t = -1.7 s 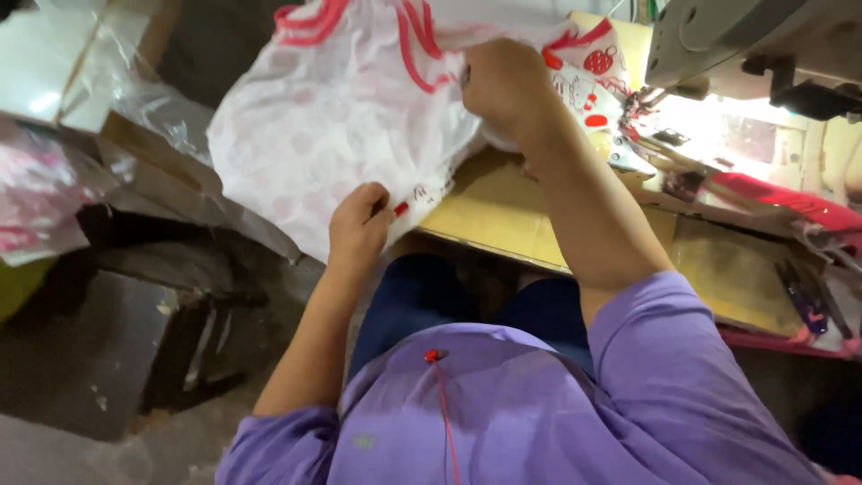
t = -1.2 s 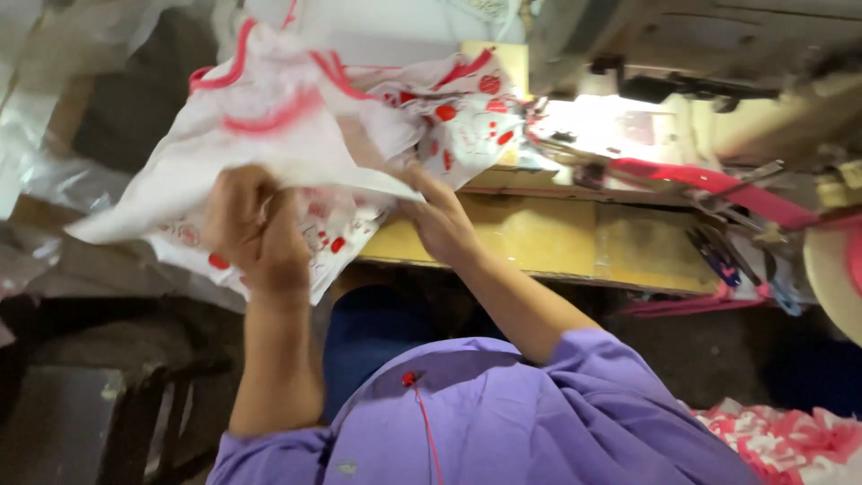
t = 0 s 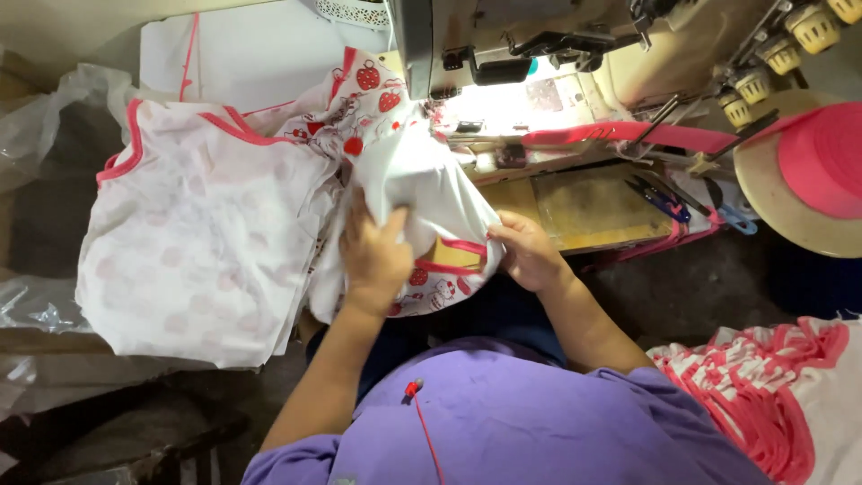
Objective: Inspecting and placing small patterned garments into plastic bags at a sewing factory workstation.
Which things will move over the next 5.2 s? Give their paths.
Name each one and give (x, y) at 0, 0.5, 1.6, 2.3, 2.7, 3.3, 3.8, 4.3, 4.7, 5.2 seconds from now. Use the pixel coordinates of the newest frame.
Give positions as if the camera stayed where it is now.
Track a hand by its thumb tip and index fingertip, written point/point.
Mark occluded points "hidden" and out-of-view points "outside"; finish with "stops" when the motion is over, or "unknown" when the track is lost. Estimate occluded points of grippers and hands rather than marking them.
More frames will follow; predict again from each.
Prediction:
white strawberry-print top with pink trim: (411, 222) (395, 209) (361, 154) (310, 123) (333, 128) stops
white strawberry-print top with pink trim: (202, 229) (202, 229) (202, 229) (190, 240) (181, 238) (373, 248) (395, 249) (395, 254) (352, 320) (411, 241)
left hand: (396, 233)/(401, 207) (363, 141)/(353, 111) (348, 136)/(359, 125) (277, 284)/(280, 278) (243, 299)/(239, 284) (405, 181)/(410, 148) (421, 191)/(423, 198) (348, 181)/(349, 183) (198, 260)/(184, 272) (414, 145)/(409, 140)
right hand: (486, 229)/(485, 231) (465, 239)/(470, 246) (448, 171)/(440, 160) (339, 149)/(335, 137) (296, 206)/(272, 192) (466, 240)/(460, 229) (447, 216)/(453, 193) (475, 198)/(469, 199) (546, 317)/(540, 319) (432, 236)/(434, 228)

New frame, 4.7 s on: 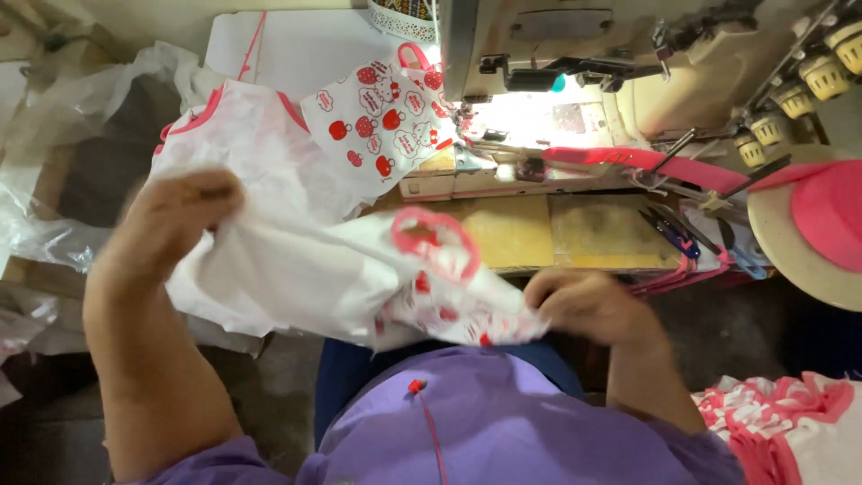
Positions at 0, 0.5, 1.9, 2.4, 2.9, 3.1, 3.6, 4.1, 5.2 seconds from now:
white strawberry-print top with pink trim: (370, 276) (431, 228) (424, 203) (424, 165) (421, 182) (424, 181) (414, 150) (381, 119) (389, 84)
white strawberry-print top with pink trim: (249, 155) (249, 155) (249, 155) (249, 155) (249, 155) (249, 155) (249, 155) (249, 155) (308, 214)
left hand: (241, 204)/(227, 212) (448, 140)/(444, 135) (411, 149)/(387, 128) (427, 239)/(449, 198) (407, 258)/(435, 235) (406, 248)/(430, 230) (390, 132)/(400, 130) (314, 173)/(320, 164) (400, 152)/(402, 145)
right hand: (550, 309)/(544, 312) (451, 230)/(454, 223) (482, 237)/(484, 250) (467, 219)/(465, 205) (493, 253)/(494, 230) (500, 242)/(497, 223) (483, 180)/(476, 168) (392, 160)/(389, 147) (435, 230)/(427, 214)

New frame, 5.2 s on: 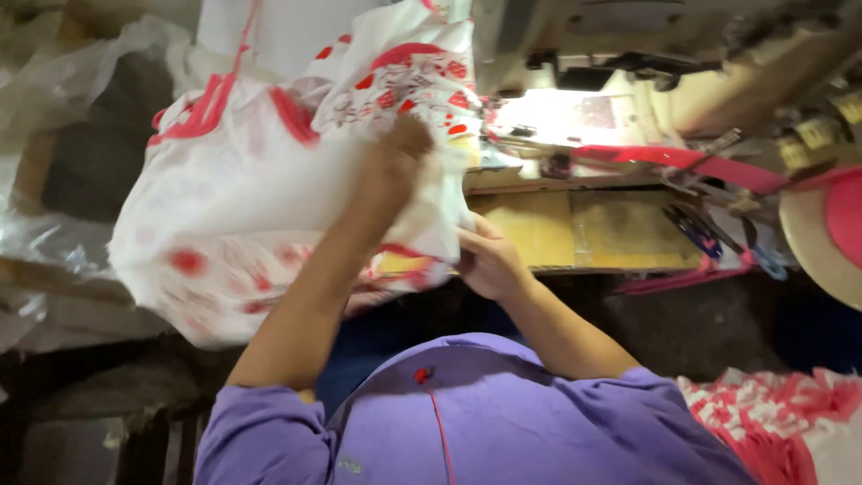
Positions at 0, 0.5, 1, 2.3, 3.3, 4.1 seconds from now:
white strawberry-print top with pink trim: (323, 229) (452, 230) (442, 209) (431, 103) (395, 91) (395, 91)
white strawberry-print top with pink trim: (222, 141) (222, 141) (222, 141) (222, 141) (220, 201) (436, 230)
left hand: (417, 157)/(419, 149) (482, 167)/(487, 136) (416, 186)/(401, 154) (403, 104)/(427, 79) (266, 277)/(265, 279) (485, 179)/(480, 148)
right hand: (450, 235)/(441, 219) (527, 228)/(525, 228) (510, 256)/(513, 261) (496, 169)/(489, 154) (342, 209)/(327, 190) (521, 231)/(516, 229)

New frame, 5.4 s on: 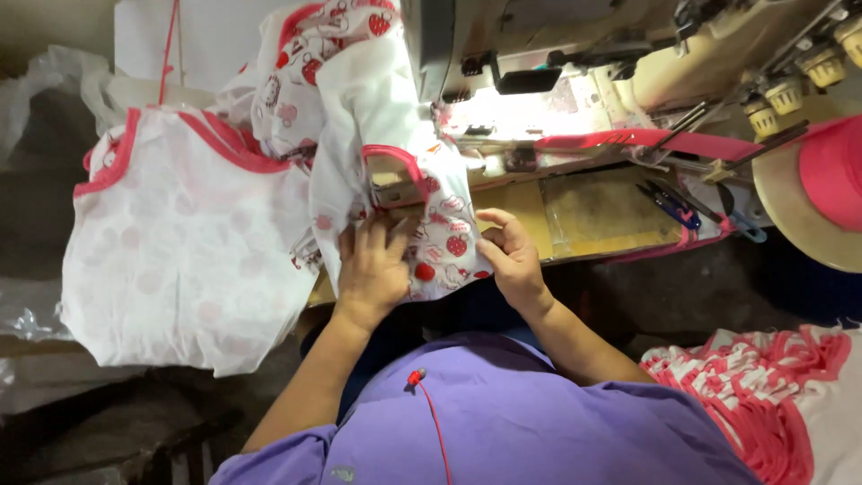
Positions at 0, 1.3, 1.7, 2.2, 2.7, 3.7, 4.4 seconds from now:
white strawberry-print top with pink trim: (391, 182) (339, 126) (339, 126) (339, 126) (339, 126) (339, 126) hidden
white strawberry-print top with pink trim: (182, 242) (168, 255) (167, 300) (381, 270) (417, 244) (390, 176) (347, 143)
left hand: (394, 253)/(416, 216) (259, 311)/(267, 317) (204, 291)/(181, 286) (441, 195)/(433, 159) (416, 205)/(414, 193) (401, 264)/(414, 211) (342, 118)/(344, 67)
right hand: (480, 243)/(479, 216) (303, 250)/(303, 251) (331, 255)/(310, 230) (485, 252)/(483, 253) (485, 228)/(489, 226) (472, 239)/(472, 218) (436, 178)/(436, 156)

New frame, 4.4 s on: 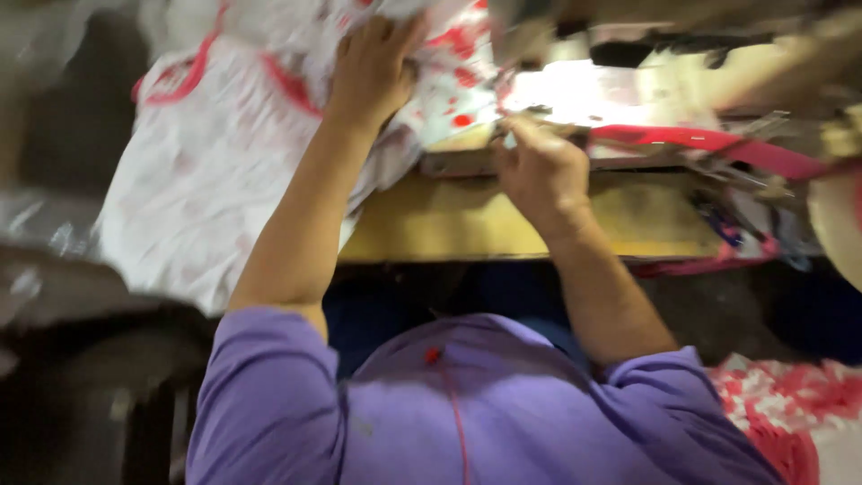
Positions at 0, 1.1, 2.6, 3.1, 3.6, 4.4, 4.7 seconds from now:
white strawberry-print top with pink trim: (438, 81) (401, 32) (401, 32) (401, 32) hidden hidden hidden
white strawberry-print top with pink trim: (209, 175) (265, 213) (445, 164) (439, 140) (439, 78) (400, 70) (400, 70)
white strawberry-print top with pink trim: hidden (221, 188) (221, 188) (221, 188) (221, 188) (195, 203) (232, 229)
left hand: (405, 71)/(420, 16) (359, 135)/(371, 140) (422, 51)/(405, 37) (421, 216)/(454, 185) (399, 93)/(423, 39) (250, 284)/(255, 288) (332, 162)/(336, 177)
right hand: (495, 145)/(499, 122) (445, 217)/(437, 205) (504, 198)/(511, 205) (512, 206)/(520, 181) (487, 145)/(491, 127) (305, 224)/(294, 200) (393, 227)/(389, 188)

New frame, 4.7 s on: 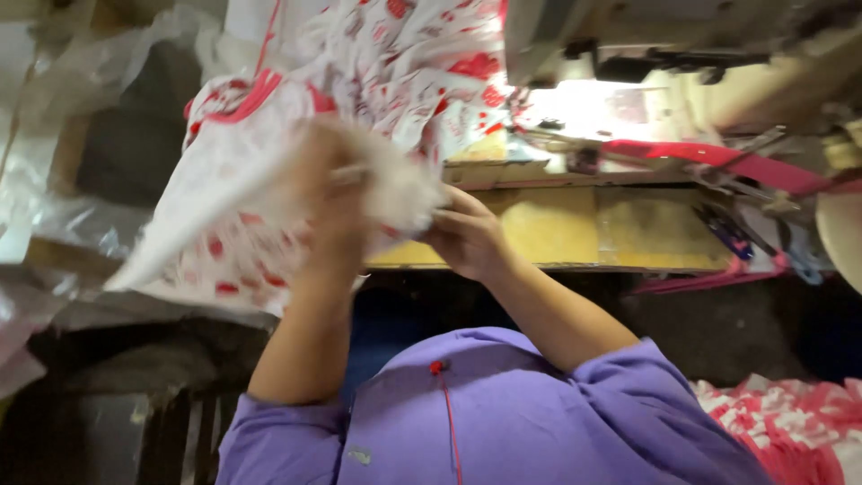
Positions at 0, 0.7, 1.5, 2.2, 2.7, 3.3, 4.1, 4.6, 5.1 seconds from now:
white strawberry-print top with pink trim: (276, 216) (479, 210) (465, 171) (466, 162) (470, 164) (443, 112) (442, 76) stops
white strawberry-print top with pink trim: (229, 135) (229, 135) (229, 135) (229, 135) (229, 135) (229, 135) (278, 220) (480, 228) (489, 208)
left hand: (362, 164)/(365, 177) (499, 161)/(505, 133) (453, 69)/(428, 59) (445, 226)/(463, 218) (418, 173)/(417, 191) (347, 175)/(344, 169) (375, 182)/(363, 178) (511, 169)/(506, 142) (451, 201)/(454, 188)
right hand: (414, 227)/(411, 191) (540, 213)/(544, 211) (516, 220)/(517, 229) (527, 227)/(534, 212) (524, 195)/(525, 174) (470, 170)/(468, 146) (436, 229)/(429, 210) (551, 235)/(550, 245) (542, 230)/(546, 239)

